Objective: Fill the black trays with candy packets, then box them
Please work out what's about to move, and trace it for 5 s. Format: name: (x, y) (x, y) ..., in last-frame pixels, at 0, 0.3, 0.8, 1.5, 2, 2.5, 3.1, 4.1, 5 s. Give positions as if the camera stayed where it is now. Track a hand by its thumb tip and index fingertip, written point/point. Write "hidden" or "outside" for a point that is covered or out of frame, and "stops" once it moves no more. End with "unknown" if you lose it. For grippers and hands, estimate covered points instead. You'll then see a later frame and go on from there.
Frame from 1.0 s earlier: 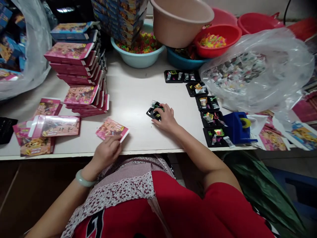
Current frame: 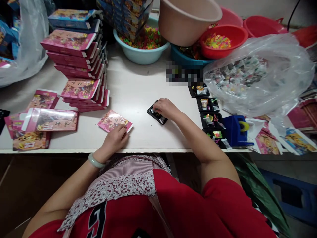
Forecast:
pink printed candy box: (114, 123) (115, 124) (118, 123) (124, 125) (125, 124) (128, 126) (71, 98) (78, 94) (79, 86)
pink printed candy box: (44, 100) (44, 100) (44, 100) (44, 100) (44, 100) (44, 100) (44, 100) hidden (36, 103)
black candy tray: (158, 113) (157, 113) (155, 111) (140, 127) (146, 129) hidden hidden hidden hidden
left hand: (128, 133)/(127, 135) (128, 133)/(128, 134) (129, 129)/(127, 134) (134, 125)/(130, 127) (140, 126)/(138, 129) (142, 128)/(141, 132) (101, 99)/(104, 102) unknown
right hand: (157, 111)/(152, 112) (156, 113)/(152, 109) (154, 119)/(150, 111) (140, 136)/(133, 131) (147, 134)/(145, 134) (144, 135)/(138, 131) (97, 107)/(98, 105) (94, 92)/(99, 92) (143, 95)/(146, 94)

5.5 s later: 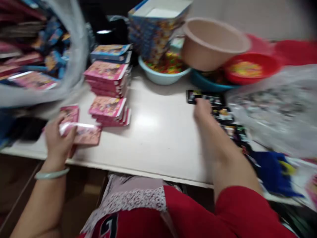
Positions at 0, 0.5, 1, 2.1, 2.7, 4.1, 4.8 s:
pink printed candy box: (83, 134) (82, 135) (112, 163) (138, 144) (138, 144) (127, 156) (104, 101)
black candy tray: (196, 97) (180, 125) (171, 127) (156, 155) (154, 147) hidden hidden
left hand: (78, 127)/(70, 114) (66, 136)/(62, 140) (120, 154)/(121, 159) (142, 150)/(139, 153) (149, 150)/(146, 154) (138, 164)/(139, 168) (99, 127)/(83, 114)
right hand: (198, 104)/(195, 105) (175, 134)/(174, 130) (168, 138)/(167, 127) (160, 168)/(150, 159) (152, 158)/(147, 150) (141, 156)/(141, 155) (138, 127)/(141, 121)

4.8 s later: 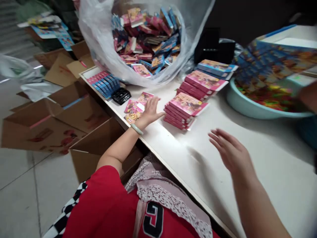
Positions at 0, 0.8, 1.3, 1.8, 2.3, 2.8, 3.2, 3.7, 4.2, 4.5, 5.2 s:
pink printed candy box: (135, 116) (189, 160) (204, 154) (201, 154) (198, 153) (208, 158) (206, 158) (204, 156) (201, 155) stops
black candy tray: outside outside outside outside (263, 212) (246, 202) (230, 192) (226, 185) (221, 179) (222, 178) (228, 181)
left hand: (168, 117)/(164, 102) (199, 157)/(198, 158) (211, 176)/(210, 168) (210, 180)/(207, 170) (207, 176)/(204, 171) (223, 173)/(210, 169) (220, 173)/(210, 170) (219, 172)/(209, 167) (221, 175)/(209, 170) (223, 175)/(210, 170) (225, 177)/(214, 173)
right hand: (219, 137)/(220, 133) outside outside outside (242, 212)/(245, 195) (229, 205)/(227, 188) (217, 196)/(214, 179) (215, 191)/(212, 176) (205, 179)/(207, 168) (206, 177)/(206, 168) (222, 182)/(221, 176)

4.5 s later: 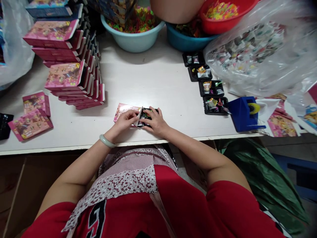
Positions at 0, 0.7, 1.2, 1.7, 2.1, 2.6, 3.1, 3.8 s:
pink printed candy box: (127, 114) (130, 115) (132, 116) (83, 111) (61, 76) (62, 69) stops
pink printed candy box: (31, 125) (31, 125) (31, 125) (31, 125) (31, 125) (31, 129) (79, 119) (140, 106)
black candy tray: (215, 106) (215, 106) (215, 106) (215, 106) (215, 106) (215, 106) (214, 104) (185, 115)
left hand: (141, 117)/(135, 121) (145, 117)/(139, 121) (146, 117)/(143, 121) (112, 120)/(112, 124) (81, 79)/(80, 80) (51, 128)/(32, 123) unknown
right hand: (142, 126)/(139, 121) (149, 120)/(147, 117) (150, 121)/(147, 118) (113, 118)/(106, 115) (86, 84)/(85, 77) (157, 104)/(159, 102) (221, 110)/(217, 105) (186, 120)/(181, 114)

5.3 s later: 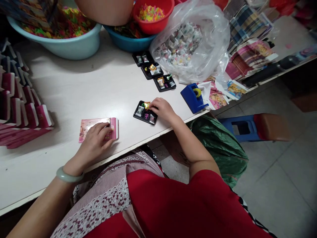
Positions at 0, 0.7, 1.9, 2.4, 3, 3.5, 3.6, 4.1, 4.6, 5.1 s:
pink printed candy box: (99, 130) (100, 129) (94, 128) (92, 130) (95, 129) (102, 129) (104, 130) outside outside outside
pink printed candy box: outside outside outside outside outside outside outside outside outside (21, 166)
black candy tray: (146, 113) (147, 114) (141, 113) (113, 130) (115, 130) (115, 130) (115, 129) hidden hidden hidden
left hand: (113, 138)/(112, 131) (116, 137)/(115, 131) (108, 133)/(110, 135) (101, 129)/(98, 134) (109, 128)/(108, 133) (115, 128)/(114, 133) (116, 128)/(116, 132) (10, 132)/(17, 136) outside unknown
right hand: (150, 107)/(148, 108) (153, 108)/(151, 109) (142, 122)/(137, 113) (121, 137)/(109, 132) (124, 133)/(122, 133) (122, 132)/(118, 128) (123, 133)/(118, 127) (22, 134)/(12, 133) (61, 112)/(62, 107) (145, 89)/(142, 87)

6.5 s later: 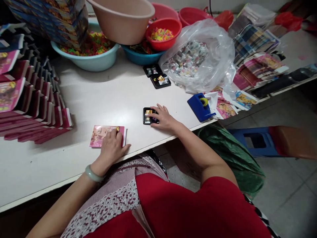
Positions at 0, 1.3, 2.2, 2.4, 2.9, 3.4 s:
pink printed candy box: (107, 136) (110, 133) (117, 133) (118, 131) (97, 124) (23, 97)
black candy tray: (152, 116) (130, 131) (134, 132) (132, 131) hidden hidden
left hand: (127, 142)/(122, 139) (120, 134)/(117, 138) (127, 135)/(125, 139) (127, 135)/(126, 138) (103, 142)/(107, 142) (12, 101)/(19, 106)
right hand: (151, 124)/(146, 116) (131, 138)/(129, 136) (132, 136)/(131, 138) (131, 136)/(129, 131) (103, 136)/(99, 132) (6, 109)/(14, 97)

